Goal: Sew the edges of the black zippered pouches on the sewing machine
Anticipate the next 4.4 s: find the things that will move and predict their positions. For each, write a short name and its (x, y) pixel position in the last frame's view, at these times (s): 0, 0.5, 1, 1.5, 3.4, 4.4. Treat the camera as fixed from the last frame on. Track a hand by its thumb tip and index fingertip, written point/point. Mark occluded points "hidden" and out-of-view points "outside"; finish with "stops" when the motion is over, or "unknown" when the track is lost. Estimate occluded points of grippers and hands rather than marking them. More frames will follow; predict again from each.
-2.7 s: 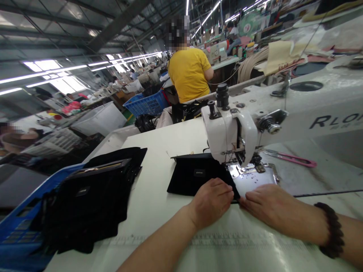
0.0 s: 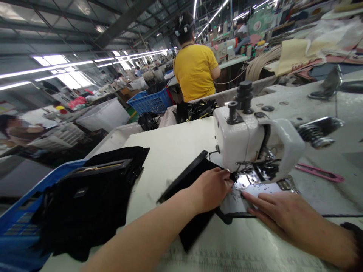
black zippered pouch: (193, 198) (218, 235) (223, 233) (230, 243) (229, 228) (221, 196)
left hand: (234, 189)/(229, 188) (238, 196)/(233, 195) outside outside outside (248, 251)/(251, 238)
right hand: (252, 208)/(243, 196) (250, 206)/(243, 197) outside outside outside (273, 246)/(264, 257)

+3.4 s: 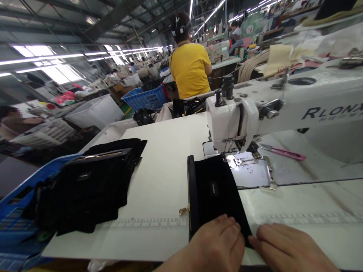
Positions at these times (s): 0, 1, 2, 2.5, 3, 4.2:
black zippered pouch: (217, 196) (212, 176) (205, 150) (201, 144) hidden (200, 181)
left hand: (244, 242)/(244, 239) (231, 212)/(234, 205) (220, 174)/(223, 169) (218, 167)/(219, 165) unknown
right hand: (268, 241)/(264, 261) (250, 206)/(243, 216) (239, 180)/(229, 178) (241, 178)/(228, 175) (238, 178)/(229, 177) (256, 187)/(238, 188)

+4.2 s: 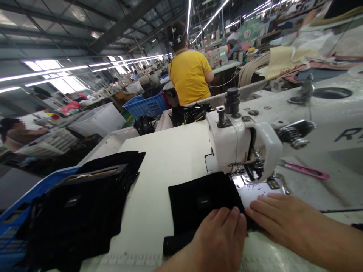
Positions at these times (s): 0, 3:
black zippered pouch: (204, 206) (200, 175)
left hand: (243, 237)/(244, 216) (225, 199)/(228, 189)
right hand: (274, 221)/(250, 219) (250, 186)/(242, 186)

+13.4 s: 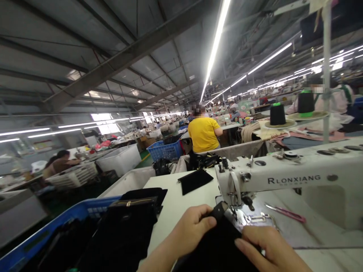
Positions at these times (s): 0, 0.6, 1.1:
black zippered pouch: (218, 248) (216, 262) (214, 263)
left hand: (219, 219)/(219, 224) (220, 219)/(216, 227) (217, 218)/(211, 230)
right hand: (236, 239)/(252, 260) (233, 242)/(255, 263) (233, 246)/(254, 265)

